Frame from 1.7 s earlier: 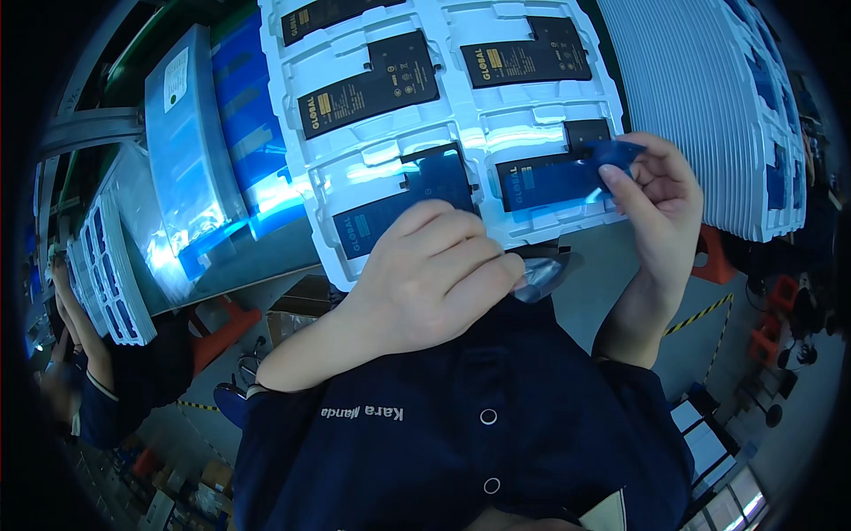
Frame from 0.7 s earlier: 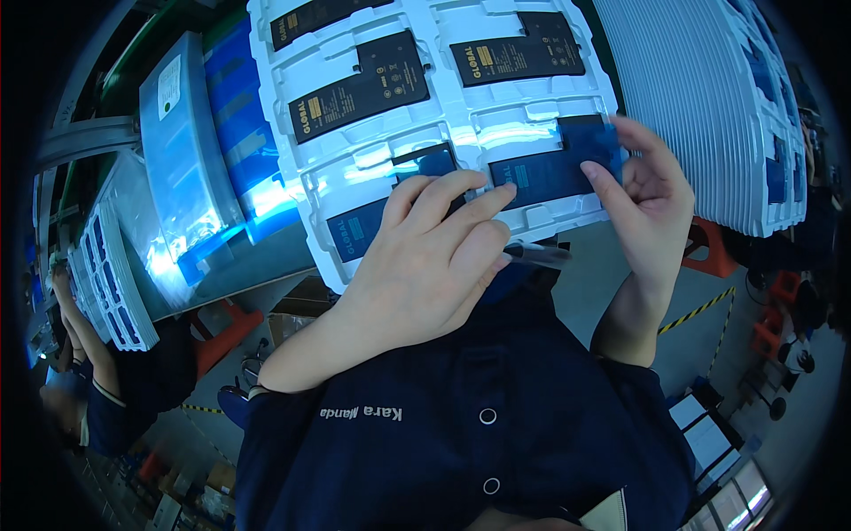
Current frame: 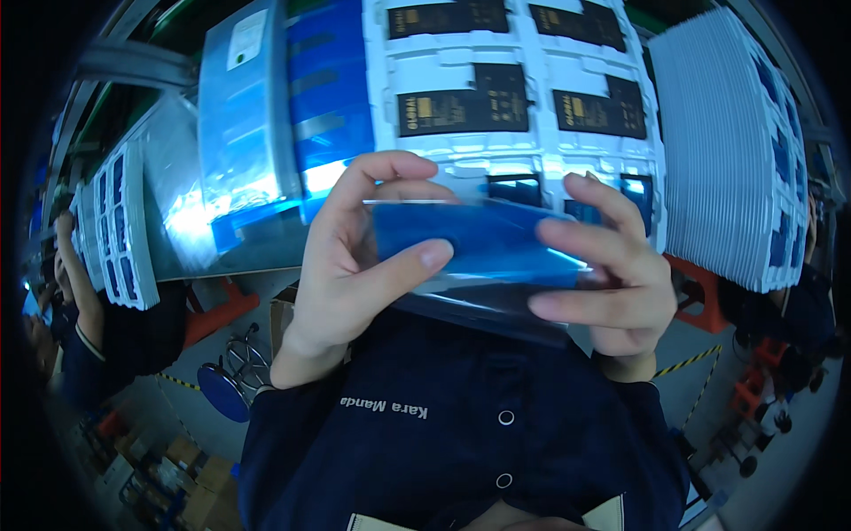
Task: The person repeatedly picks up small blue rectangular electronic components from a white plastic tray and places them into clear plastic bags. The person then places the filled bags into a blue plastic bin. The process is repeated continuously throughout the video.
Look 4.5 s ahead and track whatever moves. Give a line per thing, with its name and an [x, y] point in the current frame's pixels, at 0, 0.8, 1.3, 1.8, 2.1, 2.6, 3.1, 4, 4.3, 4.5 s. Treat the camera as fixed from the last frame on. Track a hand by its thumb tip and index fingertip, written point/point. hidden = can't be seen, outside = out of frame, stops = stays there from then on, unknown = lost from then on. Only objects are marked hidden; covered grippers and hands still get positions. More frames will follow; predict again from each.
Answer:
blue protective film: [479, 239] [415, 195] [497, 86] [477, 110] [478, 111] [460, 105] [439, 107] stops
blue protective film: hidden hidden hidden hidden hidden hidden [436, 206] [503, 152] [588, 92] [601, 88]
clear film backing sheet: [479, 272] [414, 236] [437, 250] [442, 243] [442, 243] [443, 238] [430, 236] [318, 274] [177, 206] [169, 175]
left hand: [439, 245]/[431, 172] [387, 200]/[379, 204] [415, 221]/[389, 203] [423, 218]/[393, 186] [423, 218]/[393, 186] [421, 204]/[397, 179] [377, 201]/[388, 152] [310, 207]/[305, 194] [164, 176]/[167, 178] [166, 162]/[155, 167]
right hand: [574, 286]/[571, 248] [473, 182]/[468, 160] [542, 81]/[541, 67] [525, 107]/[527, 79] [524, 105]/[526, 80] [516, 110]/[526, 75] [528, 188]/[478, 179] [610, 151]/[594, 132] [649, 138]/[633, 110] [652, 140]/[648, 114]

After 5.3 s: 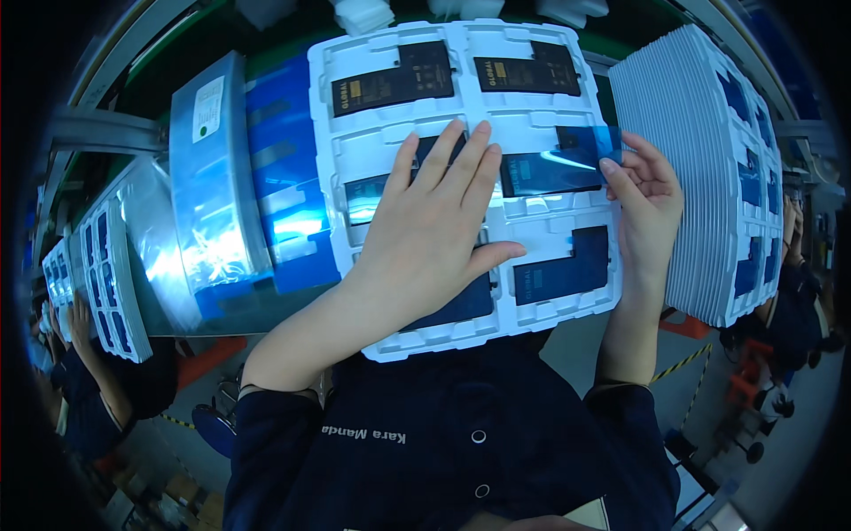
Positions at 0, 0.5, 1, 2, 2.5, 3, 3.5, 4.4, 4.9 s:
blue protective film: [561, 165] [558, 166] [555, 168] [541, 171] stops
blue protective film: hidden hidden hidden hidden hidden hidden [363, 319] [415, 58] [412, 89]
clear film backing sheet: [287, 179] [287, 179] [287, 179] [287, 179] [272, 215] [306, 485] [357, 331] [328, 244] [325, 238]
left hand: [513, 249]/[494, 155] [507, 250]/[487, 155] [503, 245]/[508, 183] [321, 253]/[305, 233] [238, 220]/[227, 205] [313, 509]/[271, 472] [347, 360]/[308, 315] [342, 173]/[323, 151] [350, 183]/[325, 155]

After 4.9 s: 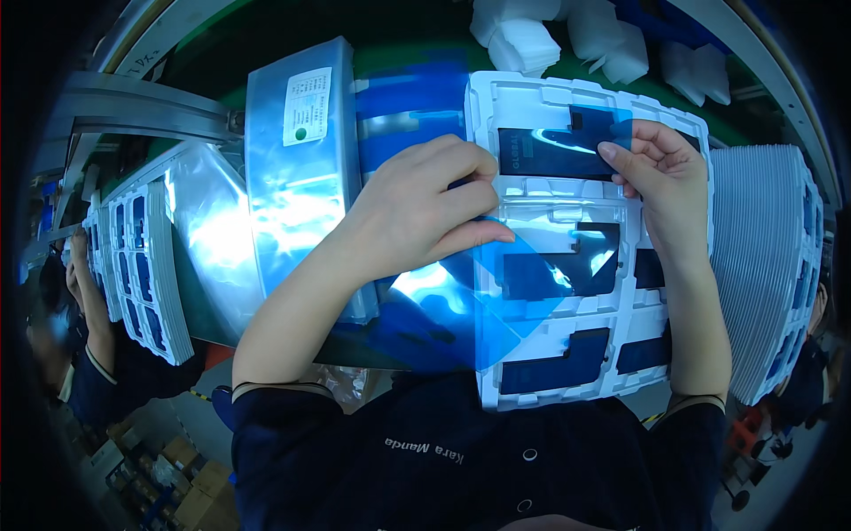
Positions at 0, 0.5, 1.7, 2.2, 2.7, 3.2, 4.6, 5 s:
blue protective film: [649, 268] [649, 268] [649, 268] [649, 268] [649, 268] [649, 268] [649, 268] [670, 261]
blue protective film: hidden hidden [518, 201] [549, 173] [669, 158] [667, 160] [657, 162] [661, 155]
clear film backing sheet: [459, 295] [464, 291] [488, 265] [485, 273] [489, 281] [489, 281] [480, 281] [463, 266]
left hand: [503, 248]/[477, 210] [502, 241]/[471, 209] [486, 206]/[483, 172] [494, 224]/[464, 218] [483, 239]/[474, 230] [485, 241]/[475, 229] [482, 240]/[467, 225] [482, 215]/[474, 205]
right hand: [608, 148]/[610, 130] [602, 150]/[606, 132] [554, 222]/[551, 196] [643, 176]/[633, 155] [703, 165]/[712, 141] [701, 167]/[707, 146] [706, 251]/[713, 239] [694, 337]/[695, 334]

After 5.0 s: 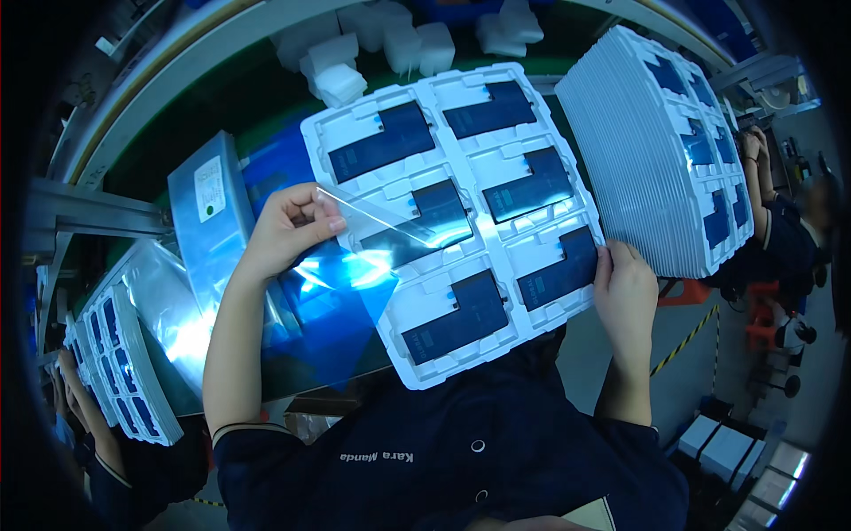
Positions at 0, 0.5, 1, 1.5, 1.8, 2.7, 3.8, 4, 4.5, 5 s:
white plastic battery tray: [463, 212] [476, 208] [545, 208] [718, 219] [712, 200] [696, 145] [691, 137] [692, 134] [687, 135] [692, 150]
blue protective film: [558, 275] [567, 271] [636, 270] [734, 303] [729, 282] [739, 208] [733, 199] [734, 199] [731, 196] hidden
blue protective film: [419, 231] [410, 228] [459, 220] [704, 199] [708, 191] [700, 144] [696, 137] [699, 139] [694, 140] hidden
blue protective film: [528, 190] [553, 190] [675, 187] [769, 245] [752, 224] [738, 155] [735, 151] [739, 155] [737, 153] hidden
blue protective film: [383, 146] [381, 145] [425, 110] [728, 137] [719, 132] [684, 82] [678, 75] [683, 79] [676, 78] hidden
blue protective film: [489, 113] [491, 106] [558, 53] [751, 165] [740, 164] [707, 94] [704, 90] [707, 92] [702, 89] hidden
clear film backing sheet: [352, 272] [339, 278] [311, 277] [321, 286] [323, 281] [325, 280] [327, 286] [324, 286] [357, 343] [422, 398]
left hand: [343, 222]/[337, 218] [333, 213]/[331, 215] [285, 193]/[290, 201] [300, 203]/[300, 209] [299, 203]/[300, 209] [303, 204]/[303, 209] [304, 206]/[306, 207] [305, 201]/[306, 202] [294, 313]/[297, 304] [334, 417]/[398, 364]
right hand: [609, 250]/[612, 249] [586, 308]/[590, 253] [634, 321]/[635, 254] [731, 327]/[741, 292] [735, 292]/[734, 273] [743, 218]/[748, 216] [741, 212]/[751, 213] [741, 212]/[751, 214] [740, 217]/[746, 216] [478, 365]/[458, 354]

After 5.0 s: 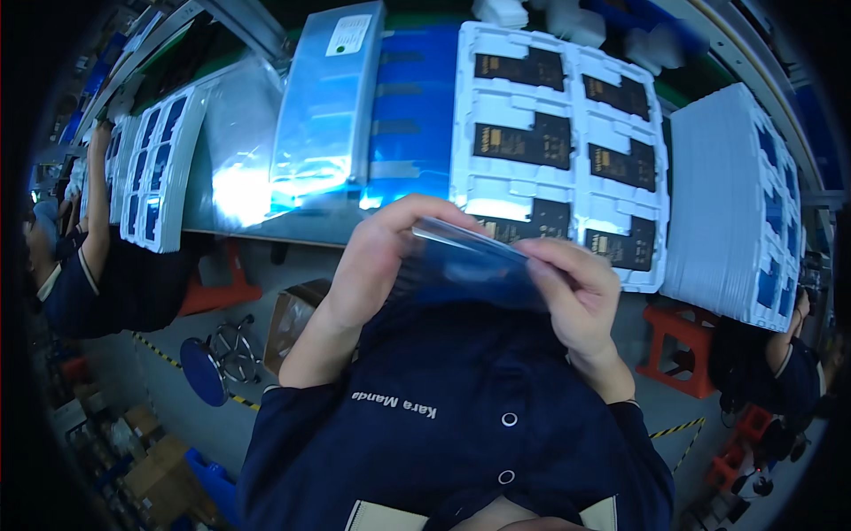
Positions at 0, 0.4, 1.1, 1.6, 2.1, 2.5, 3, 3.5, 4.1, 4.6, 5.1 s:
blue protective film: hidden [467, 252] [526, 295] [531, 240] [526, 237] stops
blue protective film: hidden hidden hidden hidden hidden hidden [546, 264] [582, 277] [631, 284] [620, 249] [621, 247]
clear film backing sheet: [472, 265] [468, 273] [489, 300] [505, 305] [508, 306] [505, 304] [532, 282] [559, 298] [576, 313] stops
left hand: [386, 217]/[467, 220] [452, 255]/[446, 210] [471, 305]/[418, 283] [453, 293]/[448, 273] [454, 286]/[448, 274] [452, 285]/[445, 273] [478, 236]/[513, 228] [561, 270]/[567, 232] [575, 310]/[555, 282] [564, 308]/[569, 291] [566, 302]/[563, 287]
right hand: [533, 270]/[523, 245] [544, 268]/[516, 252] [565, 288]/[569, 269] [566, 241]/[578, 212] [561, 241]/[573, 215] [555, 242]/[567, 214] [586, 294]/[581, 263] [621, 292]/[610, 271] [668, 285]/[675, 265] [649, 256]/[658, 234] [645, 254]/[655, 233]

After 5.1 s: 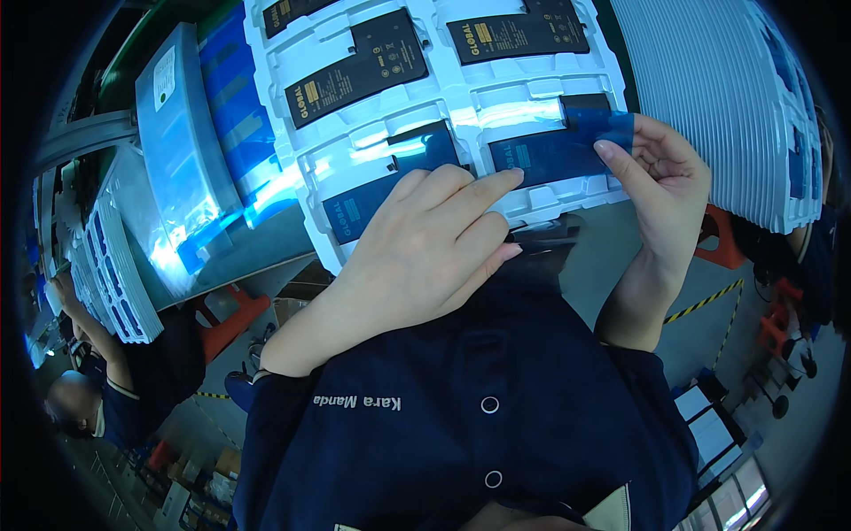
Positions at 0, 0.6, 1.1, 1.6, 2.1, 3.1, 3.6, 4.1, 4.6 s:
blue protective film: [561, 150] [533, 160] stops
blue protective film: hidden [467, 226] [332, 200] [343, 62] [360, 30] [348, 73] [343, 75] stops
clear film backing sheet: [539, 255] [458, 248] [367, 234] [175, 223] [145, 221] stops
clear film backing sheet: [241, 119] [241, 119] [241, 119] [241, 119] [241, 119] [241, 119] [241, 119] [240, 115] [183, 306]
left hand: [499, 253]/[484, 237] [414, 249]/[405, 203] [296, 235]/[275, 202] [130, 200]/[128, 206] [169, 188]/[130, 173] [339, 182]/[326, 117] [295, 170]/[265, 136] [279, 170]/[261, 157] [245, 375]/[182, 352]
right hand: [604, 148]/[612, 114] [531, 231]/[518, 198] [395, 185]/[383, 159] [449, 86]/[434, 41] [455, 22]/outside [418, 56]/[417, 28] [429, 67]/outside [426, 67]/outside [324, 386]/[225, 234]

